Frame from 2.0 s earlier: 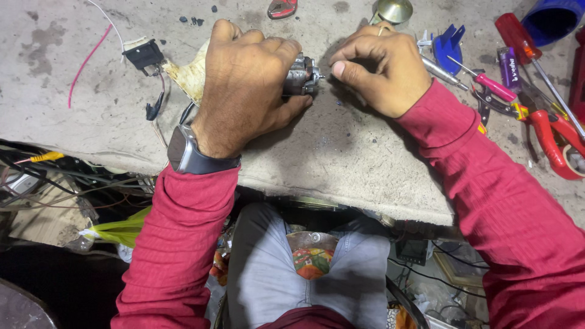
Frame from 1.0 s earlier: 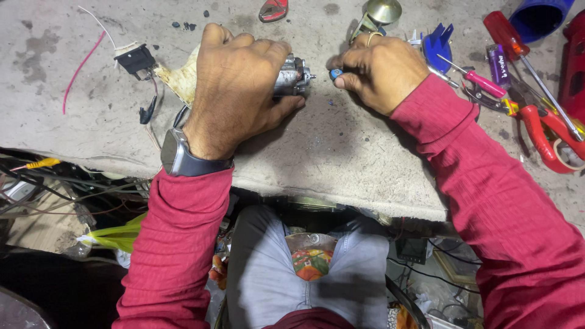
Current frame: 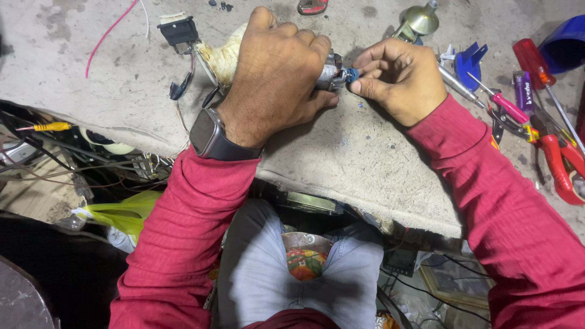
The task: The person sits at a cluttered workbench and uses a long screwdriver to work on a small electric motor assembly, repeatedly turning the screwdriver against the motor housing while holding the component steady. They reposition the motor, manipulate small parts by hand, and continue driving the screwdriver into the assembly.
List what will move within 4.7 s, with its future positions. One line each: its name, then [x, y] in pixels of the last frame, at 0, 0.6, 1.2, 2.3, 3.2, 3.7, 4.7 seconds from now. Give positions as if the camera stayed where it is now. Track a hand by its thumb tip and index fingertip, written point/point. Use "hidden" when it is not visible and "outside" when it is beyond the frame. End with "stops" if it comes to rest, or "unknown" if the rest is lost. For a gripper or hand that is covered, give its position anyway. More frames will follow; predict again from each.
small blue plastic coupler: [352, 75] [348, 75] [365, 70] [369, 65] [356, 75] [354, 75] [348, 74]
right hand: [353, 84]/[356, 67] [350, 84]/[354, 67] [370, 78]/[371, 60] [368, 72]/[362, 62] [356, 87]/[358, 67] [352, 88]/[356, 68] [352, 84]/[351, 66]

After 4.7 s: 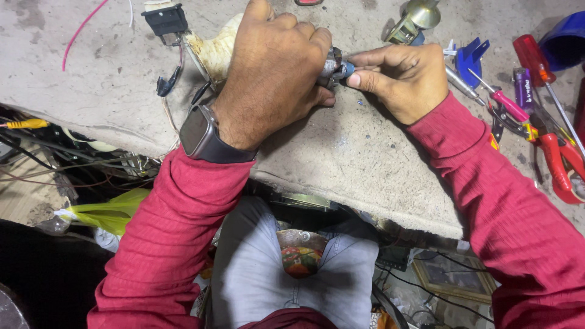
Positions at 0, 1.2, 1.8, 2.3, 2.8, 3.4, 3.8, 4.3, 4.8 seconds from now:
electric motor assembly with cream plastic housing and wired switch: [327, 67] [314, 67] [310, 61] [309, 63] [309, 63] [312, 69] [300, 68] [293, 69] [295, 68]
long metal blender shaft with blue collar and greenish mount: [454, 78] [452, 66] [463, 67] [435, 74] [435, 81] [454, 84] [435, 86] [416, 86] [404, 81]
left hand: [329, 99]/[313, 51] [322, 95]/[329, 35] [317, 101]/[324, 47] [320, 99]/[328, 47] [323, 99]/[328, 47] [340, 111]/[365, 30] [335, 91]/[336, 55] [337, 84]/[332, 57] [338, 81]/[332, 57]
right hand: [351, 80]/[350, 61] [462, 81]/[464, 70] [461, 62]/[464, 64] [439, 73]/[443, 71] [421, 89]/[427, 88] [409, 102]/[410, 78] [408, 116]/[414, 70] [447, 104]/[445, 104] [457, 92]/[454, 107]

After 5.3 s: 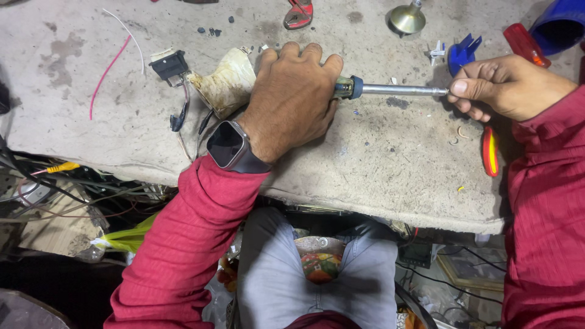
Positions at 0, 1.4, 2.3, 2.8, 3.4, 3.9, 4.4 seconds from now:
electric motor assembly with cream plastic housing and wired switch: [291, 88] [219, 8] outside outside outside [322, 53] [331, 68]
long metal blender shaft with blue collar and greenish mount: [391, 90] hidden hidden hidden outside [423, 14] [459, 21]
left hand: [331, 97]/[324, 75] outside unknown
right hand: [452, 90]/[454, 105] [440, 51]/[447, 45] outside outside [345, 31]/[346, 28] [423, 93]/[407, 73] [429, 85]/[429, 68]

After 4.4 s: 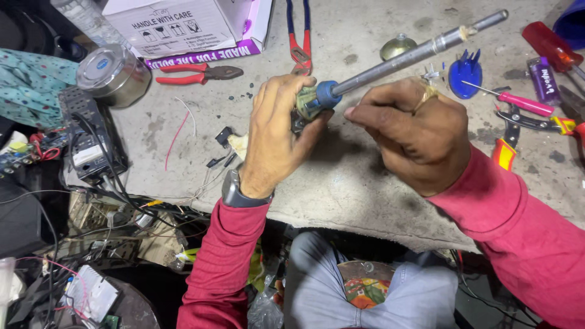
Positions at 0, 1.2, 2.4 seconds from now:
electric motor assembly with cream plastic housing and wired switch: [296, 119] [310, 136] [304, 139]
long metal blender shaft with blue collar and greenish mount: [395, 64] [413, 136] [421, 152]
left hand: [323, 115]/[308, 77] [338, 144]/[334, 104] [353, 157]/[344, 120]
right hand: [374, 121]/[356, 112] [384, 96]/[372, 89] [362, 120]/[368, 93]

